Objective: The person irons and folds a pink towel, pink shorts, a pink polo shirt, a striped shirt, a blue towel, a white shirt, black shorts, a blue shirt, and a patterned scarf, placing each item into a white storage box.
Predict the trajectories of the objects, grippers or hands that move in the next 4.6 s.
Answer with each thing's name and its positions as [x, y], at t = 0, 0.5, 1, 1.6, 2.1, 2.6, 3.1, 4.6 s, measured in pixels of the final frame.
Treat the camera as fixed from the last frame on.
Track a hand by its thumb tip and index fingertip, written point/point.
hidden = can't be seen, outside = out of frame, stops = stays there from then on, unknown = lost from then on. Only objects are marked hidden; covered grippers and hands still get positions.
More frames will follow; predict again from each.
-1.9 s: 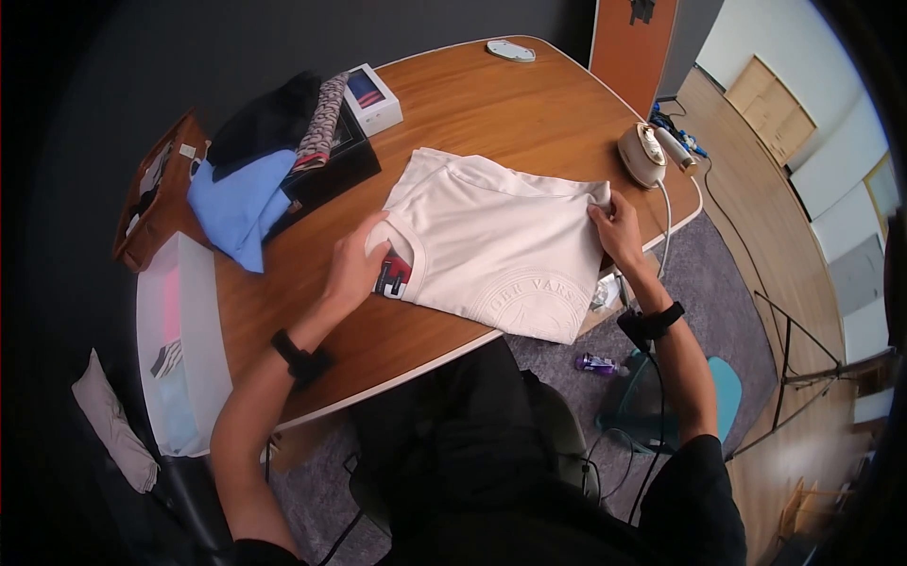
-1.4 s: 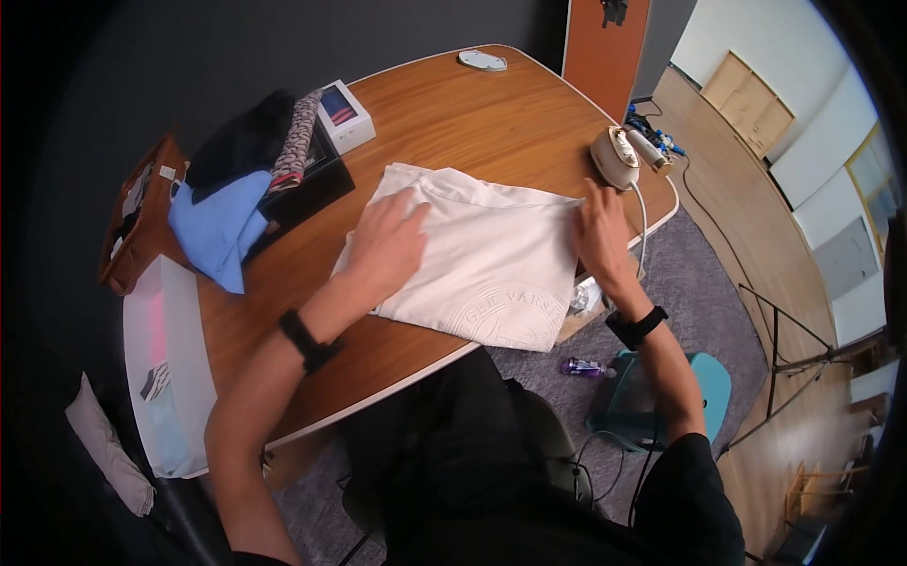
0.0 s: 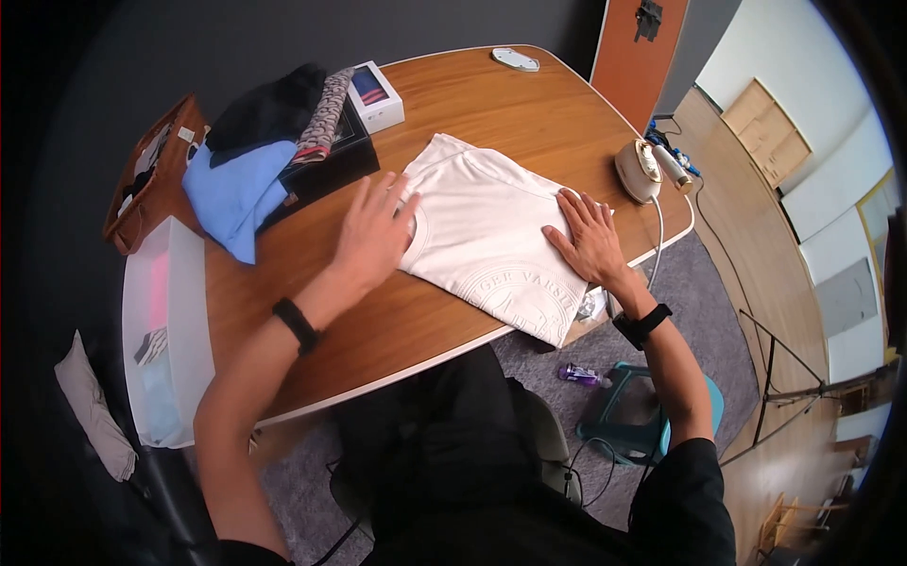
white T-shirt: [492, 238] [526, 217] [487, 225] [476, 223] [468, 225] [456, 225] [437, 221] [463, 227]
small cream handheld iron: [646, 168] [646, 168] [646, 168] [646, 168] [643, 170] [591, 188] [487, 251] [553, 224]
left hand: [411, 229]/[413, 196] [491, 246]/[494, 210] [492, 329]/[494, 272] [490, 325]/[503, 294] [431, 336]/[442, 309] [447, 339]/[457, 309] [441, 342]/[447, 313] [442, 343]/[445, 324]
right hand: [549, 228]/[564, 195] [577, 238]/[607, 235] [534, 259]/[542, 232] [583, 205]/[592, 176] [654, 176]/[663, 156] [626, 206]/[624, 163] [517, 276]/[505, 211] [578, 221]/[566, 186]

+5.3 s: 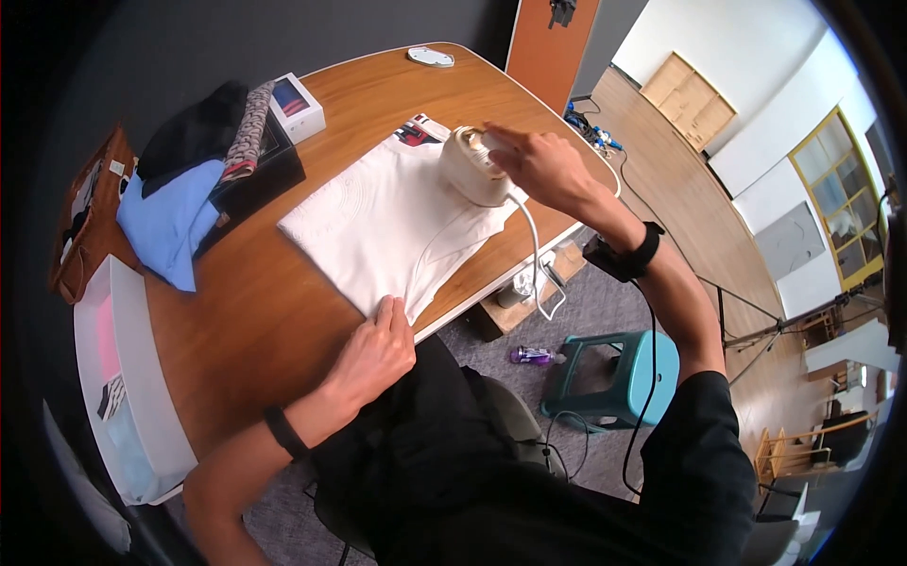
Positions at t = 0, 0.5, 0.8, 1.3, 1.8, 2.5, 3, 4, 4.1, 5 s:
white T-shirt: [397, 219] [405, 227] [405, 233] [415, 227] [427, 219] [417, 252] [411, 263] [402, 263] [400, 266] [410, 258]
small cream handheld iron: [478, 166] [511, 206] [531, 202] [490, 178] [542, 167] [534, 193] [441, 177] [393, 181] [384, 185] [543, 140]
left hand: [391, 338]/[391, 321] [349, 334]/[352, 326] [342, 316]/[355, 294] [468, 306]/[487, 254] [482, 298]/[489, 278] [393, 350]/[423, 330] [378, 370]/[415, 318] [366, 367]/[406, 319] [365, 367]/[406, 318] [373, 360]/[416, 313]
right hand: [497, 157]/[492, 125] [535, 188]/[525, 166] [551, 192]/[540, 164] [513, 168]/[505, 143] [567, 153]/[558, 127] [538, 176]/[528, 149] [457, 165]/[443, 134] [411, 169]/[395, 138] [400, 174]/[385, 145] [549, 128]/[558, 115]

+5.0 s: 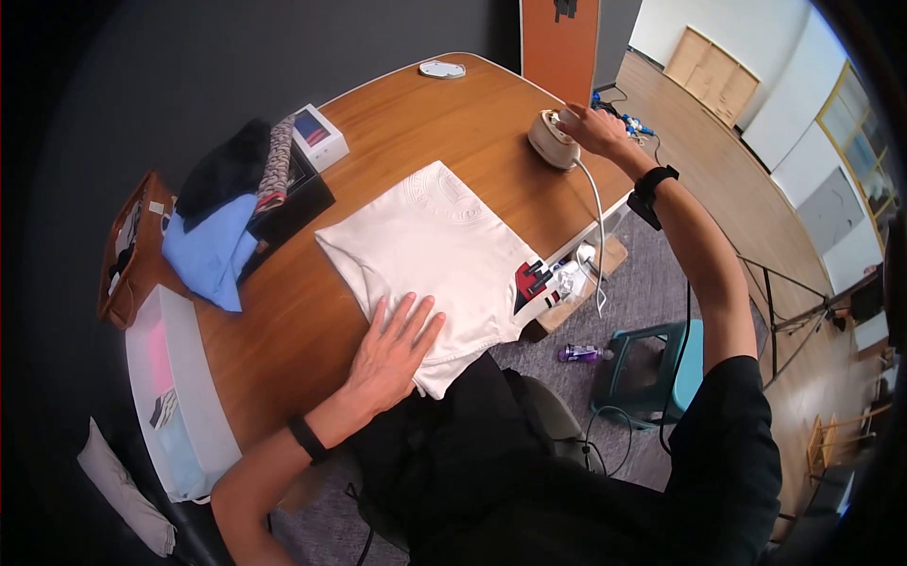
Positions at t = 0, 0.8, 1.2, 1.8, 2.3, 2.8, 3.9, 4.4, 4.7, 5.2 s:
white T-shirt: [432, 266] [426, 275] [428, 293] [426, 261] [423, 260] [411, 247] [410, 260] [401, 262] [401, 260] [408, 256]
left hand: [404, 363]/[441, 317] [401, 366]/[430, 339] [404, 367]/[412, 351] [375, 288]/[374, 271] [361, 284]/[363, 273] [369, 288]/[360, 263] [399, 292]/[369, 248] [385, 287]/[354, 245] [411, 310]/[380, 259] [375, 312]/[371, 264]
right hand: [558, 124]/[567, 110] [521, 292]/[489, 284] [530, 327]/[497, 306] [476, 218]/[486, 234] [477, 215]/[493, 215] [455, 189]/[453, 205] [428, 240]/[440, 189] [413, 250]/[408, 202] [420, 264]/[403, 228] [441, 238]/[428, 201]

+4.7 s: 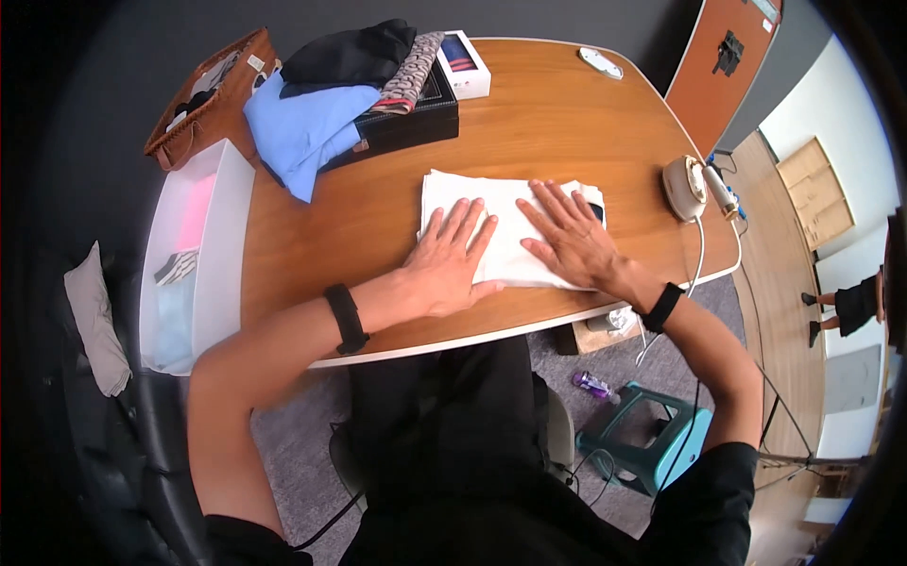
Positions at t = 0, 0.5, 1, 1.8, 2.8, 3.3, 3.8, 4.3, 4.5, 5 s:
white T-shirt: [510, 231] [519, 230] [534, 214] [584, 250] [594, 254] [593, 269] [595, 256] [601, 245] [595, 255] [600, 249]
small cream handheld iron: [693, 187] [693, 187] [693, 187] [693, 187] [669, 181] [555, 234] [613, 187] [643, 163] [613, 190] [668, 171]
left hand: [498, 286]/[488, 219] [463, 271]/[479, 220] [527, 266]/[556, 234] [563, 295]/[556, 228] [563, 316]/[585, 295] [541, 309]/[546, 281] [542, 302]/[537, 289] [562, 326]/[580, 300] [554, 321]/[585, 295] [554, 319]/[584, 296]
right hand: [527, 244]/[524, 200] [558, 229]/[560, 186] [594, 205]/[595, 189] [579, 297]/[589, 250] [696, 205]/[694, 165] [578, 244]/[574, 193] [626, 170]/[631, 156] [650, 152]/[652, 130] [626, 170]/[627, 152] [674, 159]/[675, 141]

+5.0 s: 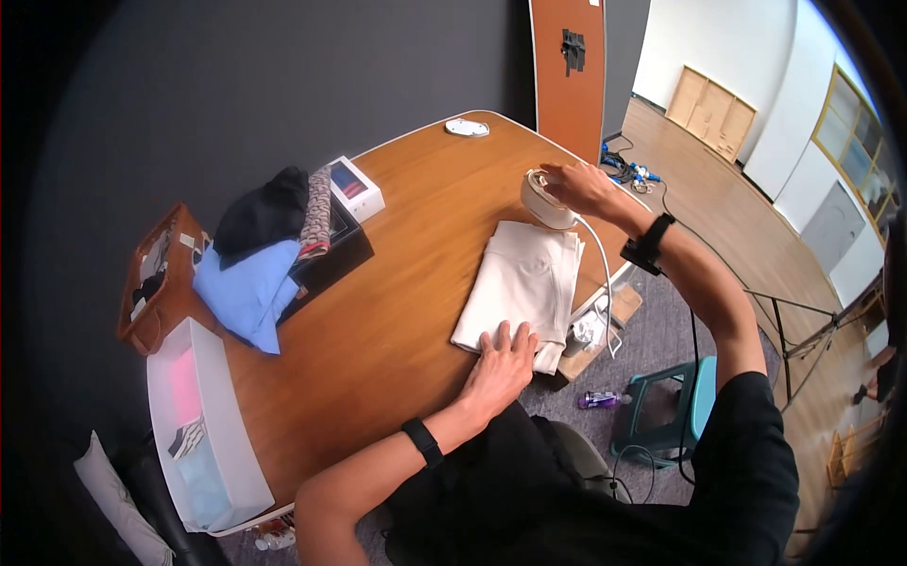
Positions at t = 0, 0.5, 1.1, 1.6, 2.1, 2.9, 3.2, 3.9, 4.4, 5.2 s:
white T-shirt: [522, 290] [520, 296] [524, 289] [514, 295] [527, 288] [505, 302] [517, 315] [516, 315] [515, 314] [496, 301]
small cream handheld iron: [548, 197] [563, 239] [595, 204] [570, 284] [615, 246] [615, 247] [594, 251] [570, 234] [576, 274] [611, 285]
left hand: [513, 364]/[527, 333] [513, 363]/[527, 333] [514, 363]/[529, 332] [523, 369]/[521, 351] [514, 361]/[523, 324] [587, 320]/[585, 306] [492, 391]/[500, 325] unknown
right hand: [547, 184]/[543, 169] [575, 227]/[569, 209] [595, 198]/[590, 176] [589, 275]/[574, 253] [631, 244]/[623, 218] [638, 245]/[630, 218] [613, 252]/[603, 223] [575, 229]/[563, 204] [594, 265]/[580, 241] [634, 285]/[623, 259]

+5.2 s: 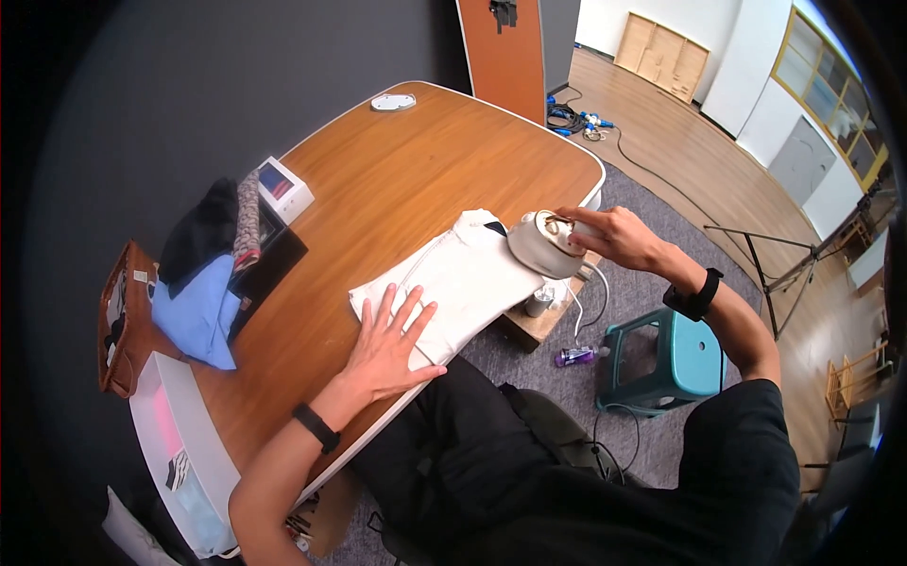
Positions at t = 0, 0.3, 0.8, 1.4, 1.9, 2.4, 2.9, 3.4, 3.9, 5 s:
white T-shirt: [428, 278] [421, 274] [405, 280] [402, 285] [389, 299] [399, 309] [402, 286] [404, 278] [331, 360] [177, 489]
small cream handheld iron: [550, 243] [564, 211] [463, 253] [471, 245] [388, 287] [370, 309] [447, 295] [517, 177] [503, 194] [503, 194]
right hand: [574, 240]/[560, 213] [587, 209]/[577, 181] [488, 247]/[477, 218] [502, 219]/[491, 197] [424, 266]/[411, 238] [402, 288]/[389, 262] [504, 264]/[490, 234] [539, 158]/[544, 154] [525, 137]/[525, 110] [172, 434]/[174, 429]

